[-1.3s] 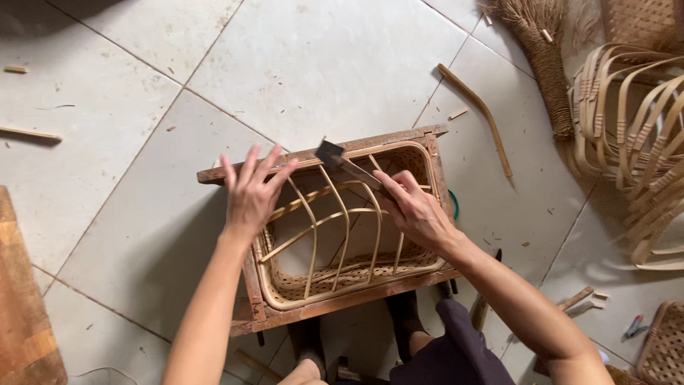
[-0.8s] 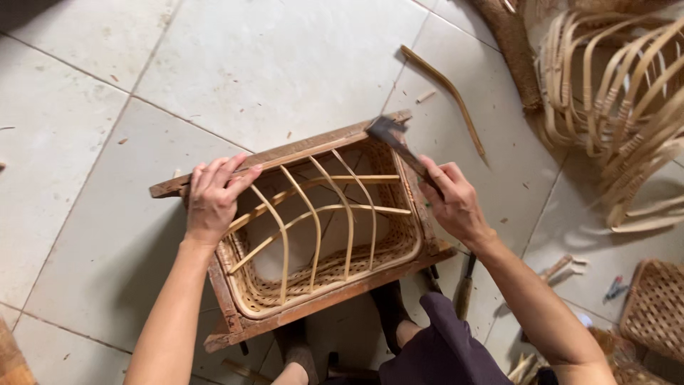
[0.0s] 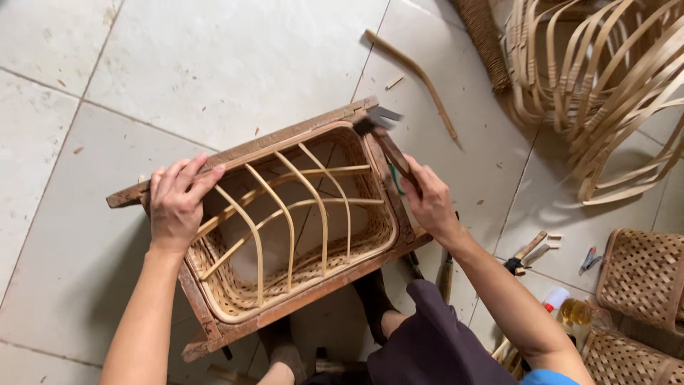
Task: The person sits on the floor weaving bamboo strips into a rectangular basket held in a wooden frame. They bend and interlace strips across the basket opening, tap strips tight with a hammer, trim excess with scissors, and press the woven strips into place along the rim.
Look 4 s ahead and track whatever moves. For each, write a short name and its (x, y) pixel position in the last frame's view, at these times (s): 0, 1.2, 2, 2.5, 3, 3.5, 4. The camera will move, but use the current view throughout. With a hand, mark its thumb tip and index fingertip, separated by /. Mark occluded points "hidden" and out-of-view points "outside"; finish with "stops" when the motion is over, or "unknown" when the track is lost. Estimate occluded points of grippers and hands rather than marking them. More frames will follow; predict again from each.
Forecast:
hammer with wooden handle: (395, 157) (432, 260) (330, 289) (256, 290) (281, 166) (452, 168) (435, 184)
woven bamboo basket in wooden frame: (289, 222) (277, 214) (290, 208) (292, 205) (284, 212) (290, 216) (295, 246)
left hand: (194, 184)/(219, 167) (217, 299)/(188, 272) (193, 285)/(196, 271) (178, 289)/(202, 278) (196, 214)/(168, 190) (263, 160)/(249, 142) (281, 222)/(264, 199)
right hand: (404, 177)/(408, 149) (444, 287)/(446, 262) (366, 293)/(338, 275) (294, 290)/(263, 273) (314, 190)/(301, 169) (446, 184)/(460, 168) (429, 198)/(445, 186)

